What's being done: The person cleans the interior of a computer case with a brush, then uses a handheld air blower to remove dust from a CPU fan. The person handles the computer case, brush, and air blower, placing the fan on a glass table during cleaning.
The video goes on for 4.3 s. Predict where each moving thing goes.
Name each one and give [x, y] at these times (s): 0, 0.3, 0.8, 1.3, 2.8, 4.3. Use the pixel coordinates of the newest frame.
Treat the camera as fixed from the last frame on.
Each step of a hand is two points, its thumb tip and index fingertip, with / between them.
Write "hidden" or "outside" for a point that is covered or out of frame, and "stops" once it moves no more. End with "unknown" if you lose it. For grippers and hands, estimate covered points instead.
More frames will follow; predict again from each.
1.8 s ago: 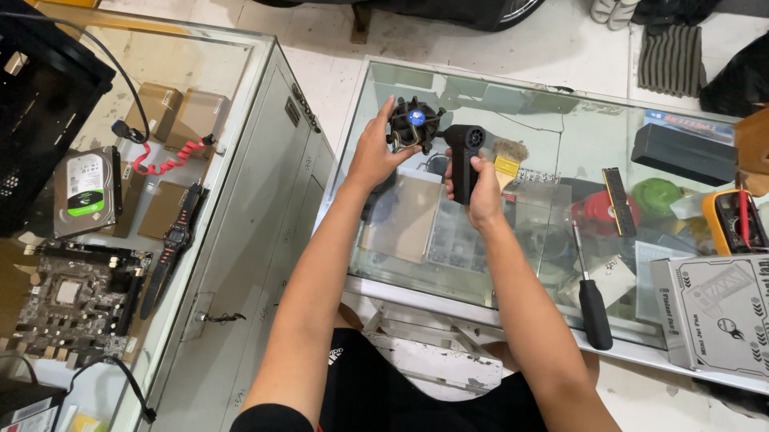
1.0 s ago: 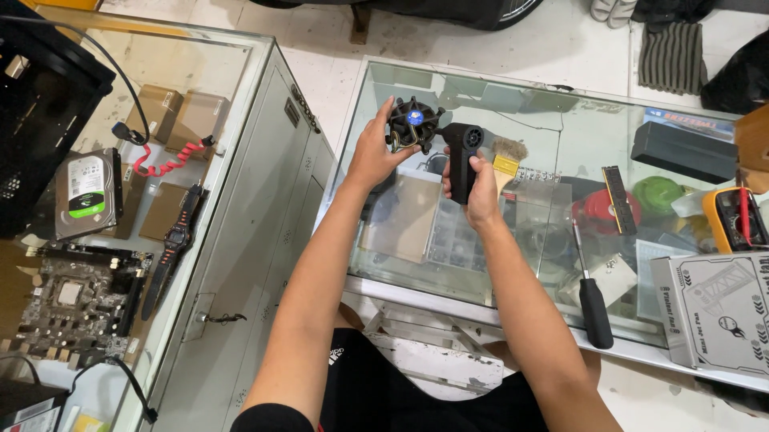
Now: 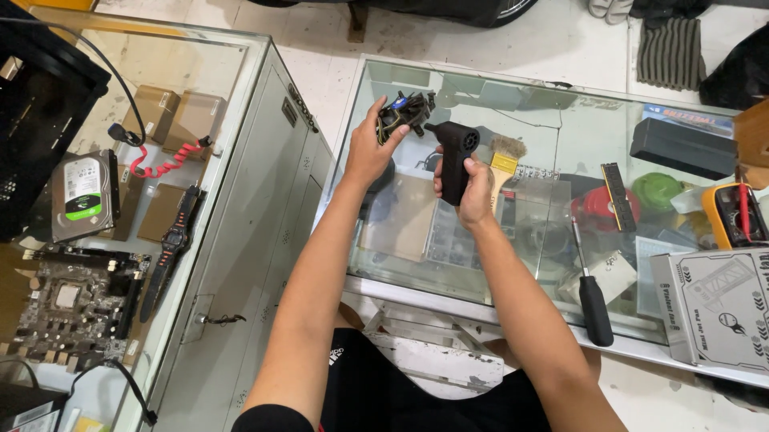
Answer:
black handheld air blower: [455, 156] [455, 154] [445, 154] [443, 154] [441, 157] [434, 153]
left hand: [407, 125]/[384, 95] [400, 118]/[381, 96] [401, 95]/[406, 121] [397, 95]/[397, 123] [380, 95]/[406, 129] [389, 98]/[396, 125]
right hand: [466, 161]/[439, 150] [465, 159]/[438, 145] [455, 157]/[429, 143] [452, 155]/[428, 146] [449, 158]/[425, 149] [441, 154]/[425, 156]

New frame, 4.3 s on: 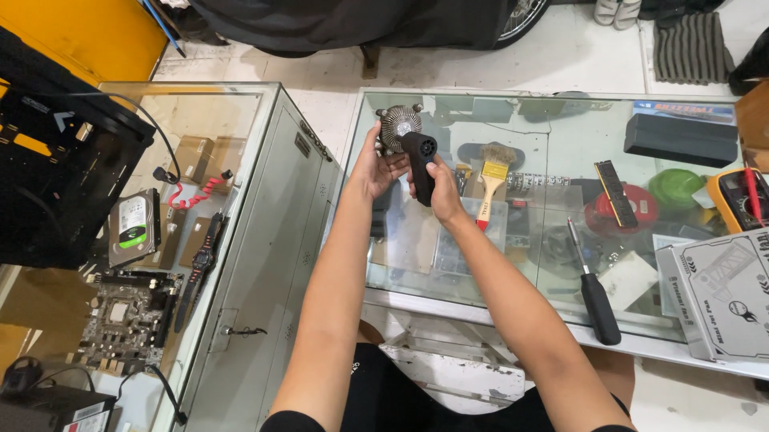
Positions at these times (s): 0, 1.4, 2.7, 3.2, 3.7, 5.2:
black handheld air blower: [421, 163] [424, 152] [438, 148] [440, 149] [443, 149] [438, 154]
right hand: [426, 164]/[413, 167] [429, 151]/[408, 163] [448, 146]/[426, 141] [449, 147]/[426, 142] [452, 147]/[430, 143] [447, 153]/[425, 150]

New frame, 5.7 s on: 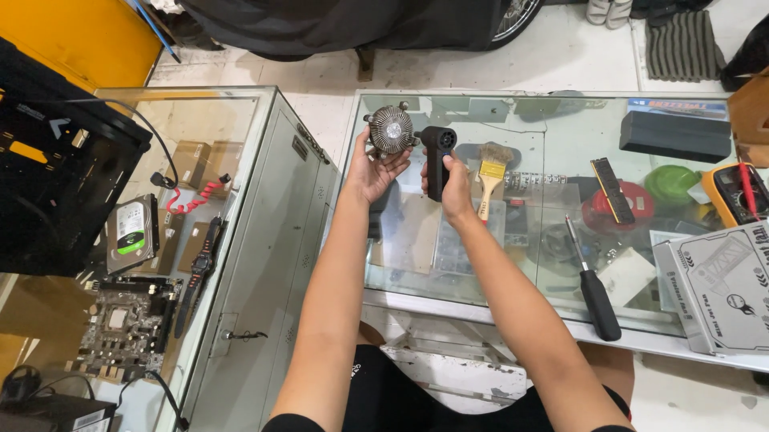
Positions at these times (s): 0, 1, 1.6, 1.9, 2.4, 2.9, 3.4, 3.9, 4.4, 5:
black handheld air blower: [435, 157] [429, 164] [423, 170] [425, 168] [419, 168] [420, 165] [430, 158] [434, 155] [420, 161] [413, 165]
left hand: [364, 124]/[392, 145] [363, 126]/[392, 142] [360, 127]/[388, 141] [363, 126]/[388, 139] [372, 126]/[388, 141] [380, 128]/[395, 144] [382, 128]/[400, 143] [383, 127]/[403, 142] [384, 130]/[403, 143] [387, 132]/[401, 141]
right hand: [443, 157]/[423, 155] [434, 163]/[415, 161] [431, 166]/[411, 164] [433, 167]/[412, 164] [425, 169]/[408, 169] [427, 167]/[411, 171] [438, 158]/[419, 160] [442, 157]/[421, 150] [427, 162]/[407, 167] [418, 171]/[403, 178]

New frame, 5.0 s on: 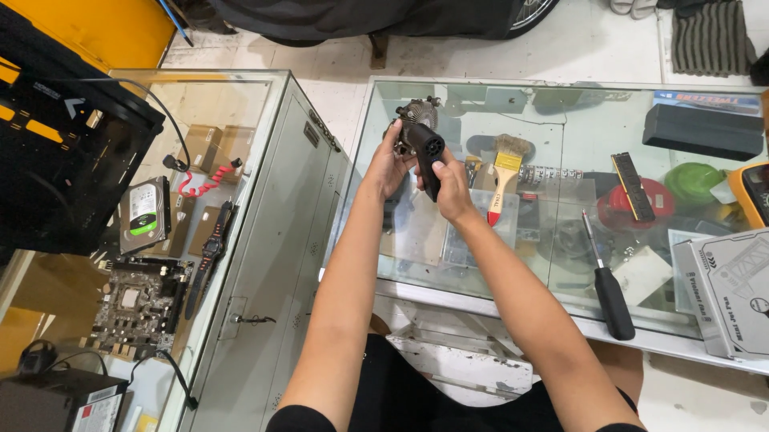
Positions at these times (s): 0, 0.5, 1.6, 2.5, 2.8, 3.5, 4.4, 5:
round CPU cooler fan with metal heatsink: [416, 121] [403, 116] [398, 115] [394, 115] [394, 115] [399, 120] [410, 124] [409, 122]
black handheld air blower: [427, 155] [431, 158] [430, 160] [440, 155] [451, 150] stops
left hand: [401, 120]/[414, 131] [382, 114]/[402, 126] [374, 114]/[396, 125] [366, 117]/[395, 126] [367, 117]/[395, 126] [374, 119]/[400, 127] [390, 125]/[410, 124] [402, 125]/[397, 121]
right hand: [432, 161]/[416, 169] [439, 156]/[424, 163] [436, 160]/[420, 164] [448, 154]/[427, 149] [459, 150]/[437, 144] [453, 151]/[430, 145] stops

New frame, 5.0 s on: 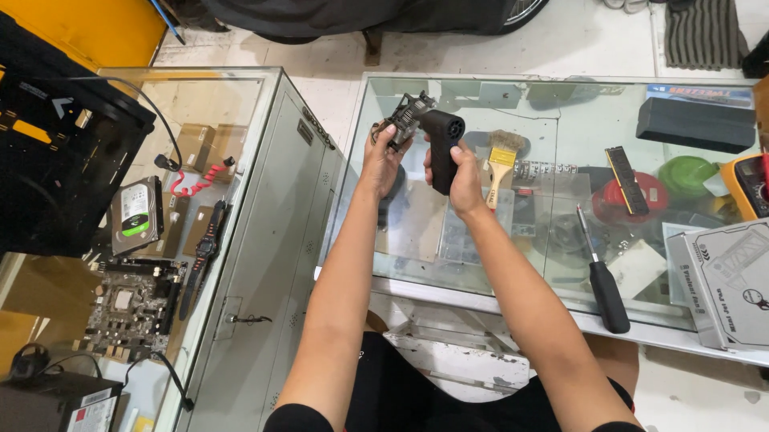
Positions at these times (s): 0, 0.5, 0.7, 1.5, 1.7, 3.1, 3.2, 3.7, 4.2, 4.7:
left hand: [396, 124]/[391, 119] [414, 132]/[375, 111] [414, 133]/[373, 111] [417, 134]/[372, 109] [417, 137]/[374, 108] [419, 144]/[381, 107] [420, 144]/[381, 108] [419, 137]/[374, 109] [389, 121]/[371, 119] [387, 121]/[371, 121]
right hand: [451, 150]/[426, 139] [455, 146]/[430, 141] [461, 145]/[437, 138] [455, 149]/[432, 143] [455, 150]/[433, 144] [461, 141]/[439, 141] [464, 140]/[439, 139] [464, 142]/[439, 139] [454, 150]/[428, 144] [451, 152]/[425, 147]

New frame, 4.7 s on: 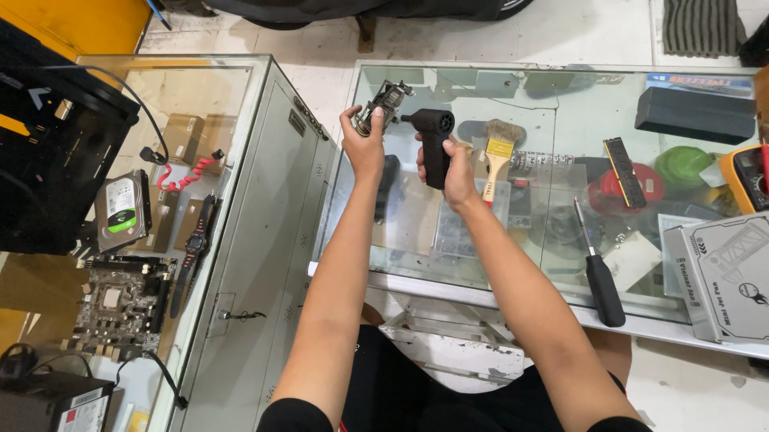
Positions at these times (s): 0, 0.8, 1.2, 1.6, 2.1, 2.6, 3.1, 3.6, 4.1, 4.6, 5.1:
round CPU cooler fan with metal heatsink: [381, 107] [380, 107] [380, 106] [380, 107] [370, 118] [380, 111] [383, 109] [388, 112] [399, 115] stops
left hand: [377, 110]/[361, 110] [375, 108]/[358, 106] [376, 109]/[360, 109] [375, 110]/[366, 110] [375, 115]/[366, 117] [375, 113]/[367, 112] [378, 114]/[369, 111] [398, 122]/[371, 107] [411, 133]/[382, 103] stops

